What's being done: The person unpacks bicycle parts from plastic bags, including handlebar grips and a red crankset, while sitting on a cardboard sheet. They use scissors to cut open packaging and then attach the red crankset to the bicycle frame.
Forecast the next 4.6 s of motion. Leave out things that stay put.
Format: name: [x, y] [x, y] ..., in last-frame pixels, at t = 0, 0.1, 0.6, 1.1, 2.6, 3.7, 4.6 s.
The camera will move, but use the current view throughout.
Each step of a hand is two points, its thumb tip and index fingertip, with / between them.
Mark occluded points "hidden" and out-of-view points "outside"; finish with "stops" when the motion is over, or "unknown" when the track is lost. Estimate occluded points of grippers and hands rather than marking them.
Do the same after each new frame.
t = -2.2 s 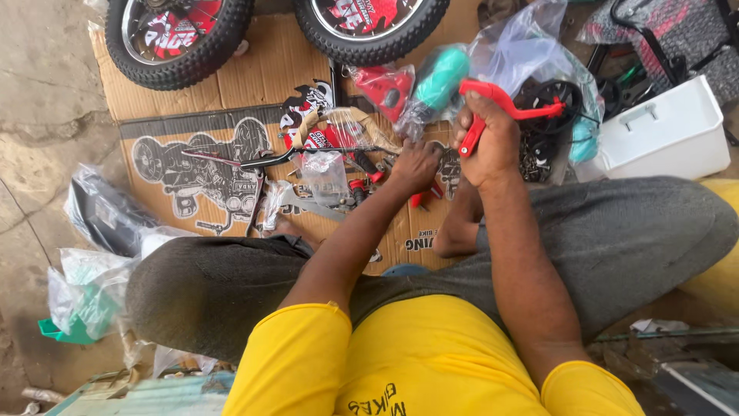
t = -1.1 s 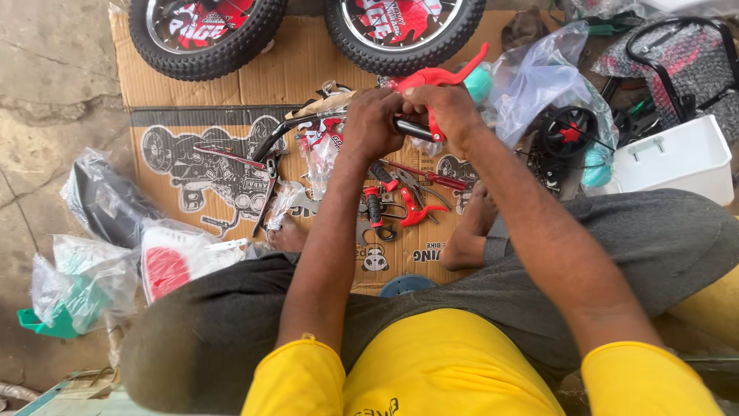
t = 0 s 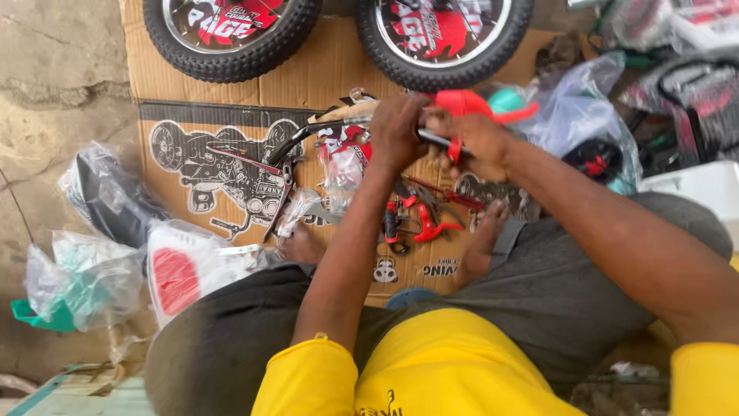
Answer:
red brake lever: [471, 106] [473, 103] [471, 104] [459, 97] [424, 91] [433, 80] [428, 79]
red and black handlebar grip: [390, 222] [390, 222] [390, 222] [390, 222] [393, 220] [521, 149] [494, 135]
left hand: [427, 122]/[423, 105] [427, 115]/[424, 104] [424, 115]/[414, 114] [430, 116]/[424, 104] [425, 90]/[411, 86] [427, 110]/[405, 109] [419, 103]/[404, 109]
right hand: [432, 129]/[425, 133] [455, 107]/[437, 121] [467, 165]/[435, 104] [449, 139]/[411, 86] [381, 227]/[396, 209] [500, 164]/[505, 126] [476, 148]/[475, 122]

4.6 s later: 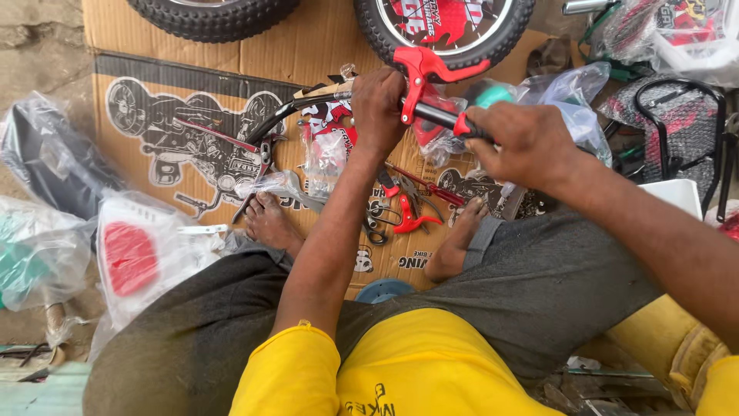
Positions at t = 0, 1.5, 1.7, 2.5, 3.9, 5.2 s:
black bicycle handlebar: [341, 96] hidden hidden [134, 191] [160, 83] [178, 100]
red brake lever: [425, 66] hidden hidden [202, 64] outside outside
red and black handlebar grip: [491, 132] hidden hidden [359, 104] outside [414, 15]
long flat metal tool: [309, 201] [309, 201] [309, 201] [308, 198] outside [506, 40]
right hand: [468, 143]/[470, 117] [360, 184]/[360, 176] [333, 225]/[327, 217] [321, 216]/[314, 202] [544, 24]/[546, 24] [500, 97]/[499, 82]

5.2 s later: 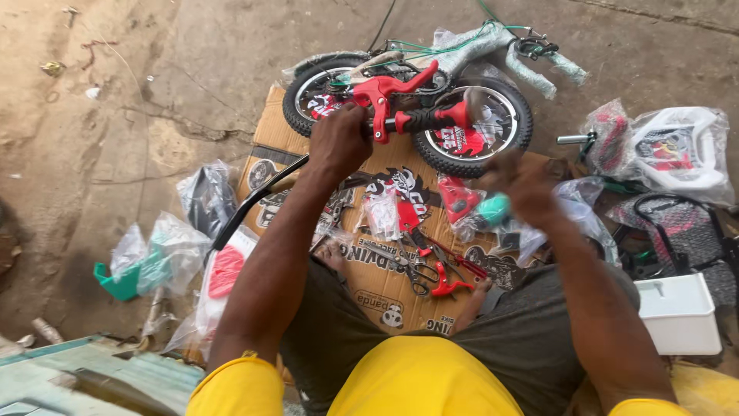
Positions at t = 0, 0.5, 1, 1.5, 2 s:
red brake lever: [383, 90] [384, 86] [387, 83] [378, 91] [385, 118]
red and black handlebar grip: [433, 118] [426, 116] [428, 117] [416, 120] [407, 160]
long flat metal tool: [490, 139] [593, 150] [517, 171] [456, 131] [477, 170]
left hand: [366, 124]/[366, 123] [364, 124]/[365, 120] [363, 124]/[361, 120] [368, 127]/[367, 122] [363, 146]/[364, 141]
right hand: [495, 175]/[494, 166] [564, 135]/[562, 121] [474, 184]/[470, 172] [442, 189]/[440, 176] [474, 180]/[476, 172]

